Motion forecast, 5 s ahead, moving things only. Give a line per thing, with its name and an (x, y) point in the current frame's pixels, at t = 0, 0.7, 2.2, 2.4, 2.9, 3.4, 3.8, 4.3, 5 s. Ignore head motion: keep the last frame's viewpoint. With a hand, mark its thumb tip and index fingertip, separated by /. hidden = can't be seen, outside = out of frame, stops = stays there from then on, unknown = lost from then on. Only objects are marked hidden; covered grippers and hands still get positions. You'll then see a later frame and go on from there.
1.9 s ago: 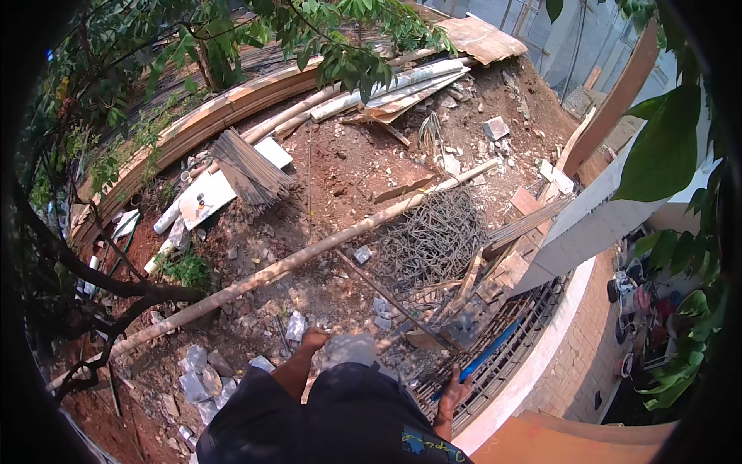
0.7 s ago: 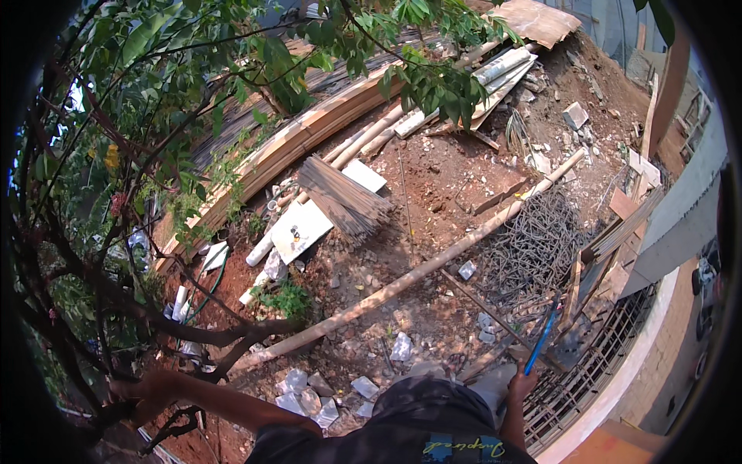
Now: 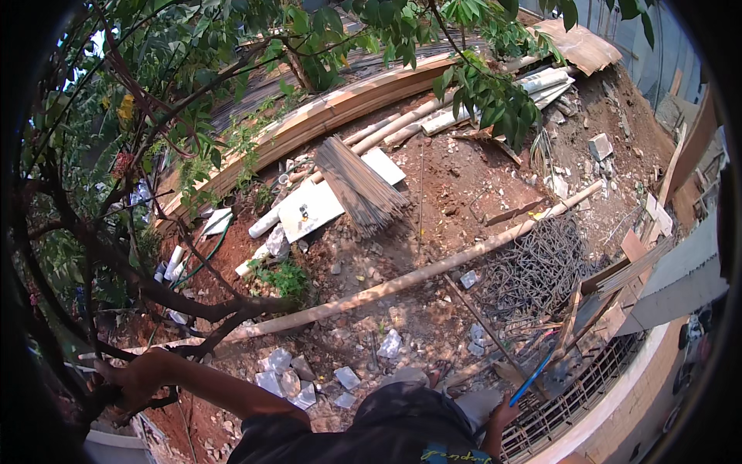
blue-handled rebar bender: (534, 375) (525, 381) outside outside (485, 462) (497, 462) outside outside outside
thin steel rebar rod: hidden hidden hidden hidden (602, 281) (604, 325) (538, 388) stops
left hand: (89, 357)/(98, 380) (89, 360)/(95, 372) (591, 281)/(588, 279) (594, 282)/(592, 282) (586, 287)/(586, 293) (585, 346)/(578, 359) (506, 417)/(494, 427) (494, 421)/(480, 427) (491, 425)/(477, 427)
right hand: (510, 392)/(506, 401) (503, 400)/(498, 410) outside outside outside outside outside outside outside

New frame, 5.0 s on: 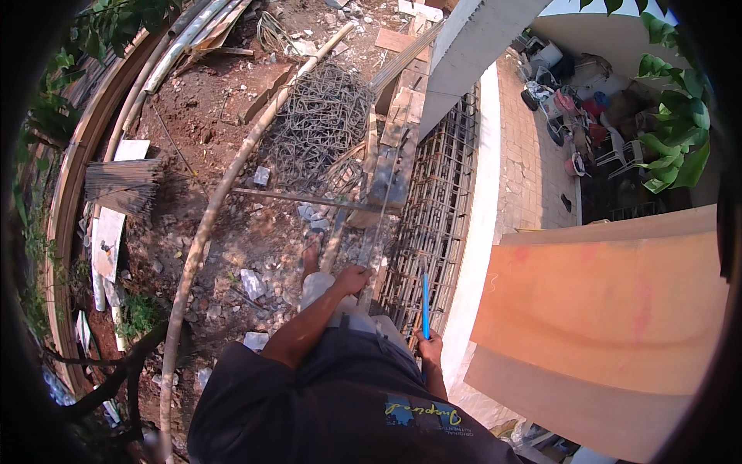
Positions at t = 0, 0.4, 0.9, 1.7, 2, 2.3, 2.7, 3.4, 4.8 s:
blue-handled rebar bender: (425, 302) (428, 253) (436, 227) (427, 238) (425, 235) (425, 233) (420, 234) (390, 248) (349, 238)
left hand: (375, 270)/(367, 283) (374, 271)/(366, 287) (374, 274)/(367, 292) (370, 275)/(363, 291) (370, 274)/(364, 290) (367, 269)/(364, 291) (362, 265)/(354, 290) (320, 230)/(299, 249) (303, 182)/(297, 181)
right hand: (416, 331)/(417, 337) (434, 279)/(435, 291) (446, 237)/(456, 240) (434, 248)/(443, 255) (444, 258)/(454, 276) (444, 256)/(454, 273) (438, 260)/(450, 278) (390, 279)/(389, 302) (317, 269)/(308, 280)

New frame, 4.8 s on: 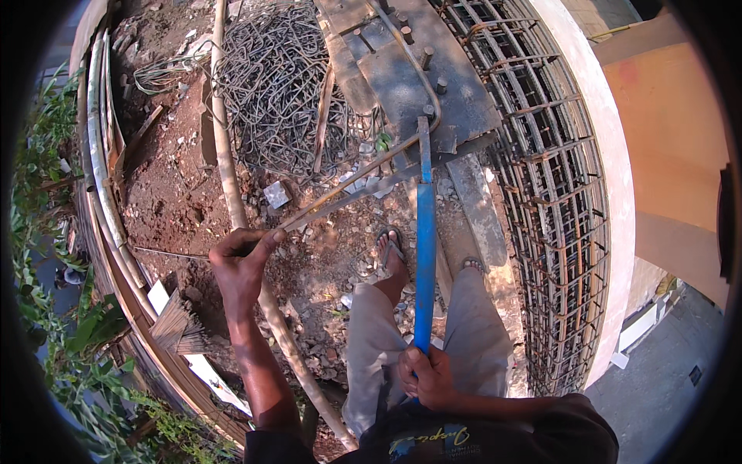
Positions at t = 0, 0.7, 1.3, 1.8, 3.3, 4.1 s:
blue-handled rebar bender: (425, 244) (415, 267) (376, 247) (473, 278) (534, 205) (552, 173)
thin steel rebar rod: (422, 133) (422, 131) (409, 143) (444, 125) (404, 53) (402, 80)
left hand: (277, 232)/(269, 235) (271, 223)/(256, 228) (252, 188)/(242, 197) (233, 256)/(211, 256) (270, 128)/(260, 139) (266, 134)/(246, 145)
right hand: (409, 349)/(408, 368) (400, 339)/(395, 363) (335, 333)/(334, 356) (450, 364)/(455, 361) (491, 241)/(485, 252) (614, 200)/(630, 217)

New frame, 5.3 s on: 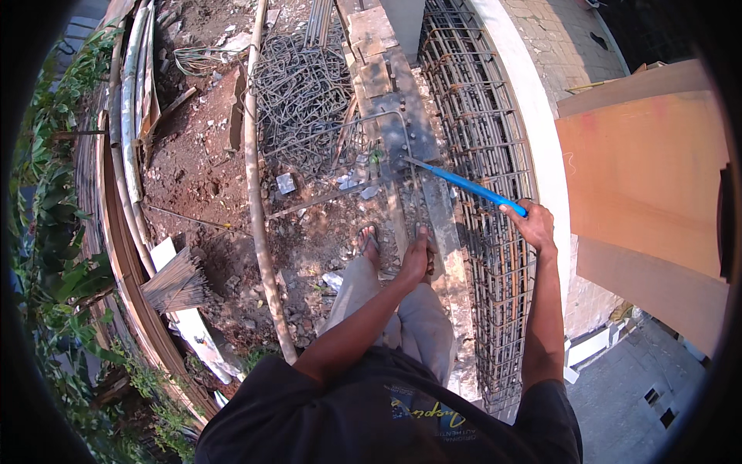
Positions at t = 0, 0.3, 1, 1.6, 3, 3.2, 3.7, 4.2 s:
blue-handled rebar bender: (468, 186) (451, 206) (439, 215) (431, 232) (384, 230) (376, 229) (393, 231) (387, 235)
thin steel rebar rod: (402, 118) (404, 125) (409, 122) (400, 124) (407, 130) (413, 135) (407, 128) (410, 128)
left hand: (422, 227)/(434, 251) (391, 225)/(383, 254) (376, 218)/(370, 236) (366, 215)/(358, 235) (340, 181)/(358, 135) (331, 164)/(356, 143) (336, 168)/(341, 122) (330, 162)/(350, 127)
right hand: (504, 208)/(520, 218) (471, 238)/(486, 254) (455, 258)/(463, 270) (436, 275)/(441, 282) (350, 288)/(353, 294) (326, 280)/(329, 288) (367, 276)/(369, 285) (347, 271)/(346, 285)

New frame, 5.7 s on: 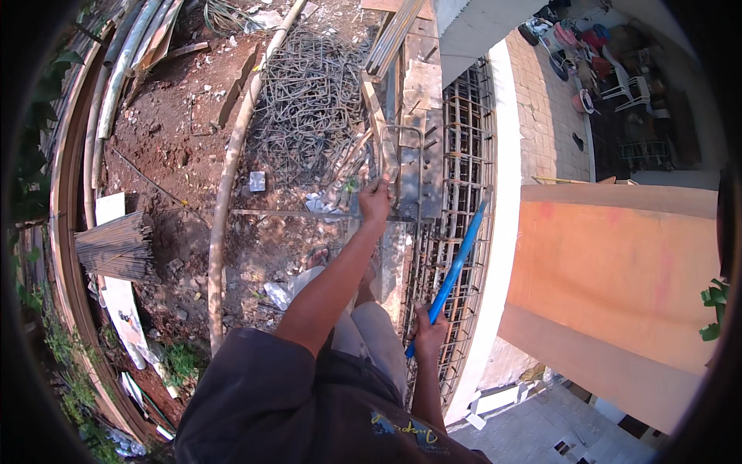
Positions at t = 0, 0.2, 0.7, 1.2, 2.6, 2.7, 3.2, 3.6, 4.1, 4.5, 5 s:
blue-handled rebar bender: (454, 273) (454, 264) (451, 247) (456, 240) (448, 248) (449, 248) (448, 245) (443, 245) (423, 263) (427, 266) (420, 264)
thin steel rebar rod: (406, 128) (405, 116) (407, 115) (404, 115) (408, 118) (405, 117) (404, 112) (410, 122) (416, 137) (414, 138) (397, 142)
left hand: (387, 176)/(391, 184) (383, 157)/(386, 171) (393, 110)/(391, 120) (393, 109)/(388, 118) (399, 111)/(394, 115) (393, 112)/(388, 115) (392, 105)/(384, 110) (394, 102)/(384, 109) (401, 97)/(391, 105) (394, 102)/(386, 108) (375, 94)/(375, 98)
right hand: (417, 305)/(419, 316) (426, 302)/(429, 313) (473, 281)/(474, 294) (486, 255)/(490, 263) (476, 272)/(479, 272) (478, 273)/(479, 271) (478, 267)/(491, 278) (468, 271)/(482, 286) (428, 298)/(433, 316) (440, 303)/(445, 320) (432, 306)/(437, 318)

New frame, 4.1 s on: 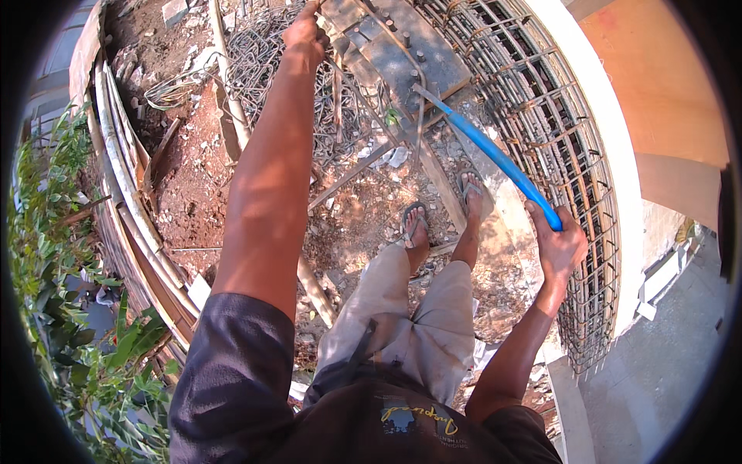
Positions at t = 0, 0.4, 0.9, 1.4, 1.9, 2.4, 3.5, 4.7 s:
blue-handled rebar bender: (499, 158) (505, 158) (493, 162) (481, 172) (438, 205) (357, 198) (502, 232) (535, 136)
thin steel rebar rod: (374, 16) (374, 19) (371, 39) (369, 49) (352, 52) (324, 26) (333, 46) (358, 64)
left hand: outside/(312, 14) (313, 8)/(316, 20) (297, 20)/(301, 23) (291, 18)/(299, 25) (292, 12)/(304, 23) (289, 7)/(298, 13) (255, 82)/(278, 72) (310, 99)/(302, 115)
right hand: (531, 206)/(551, 230) (550, 208)/(569, 231) (540, 218)/(557, 233) (531, 242)/(536, 250) (487, 273)/(494, 273) (361, 260)/(363, 264) (479, 298)/(484, 313) (591, 166)/(612, 184)

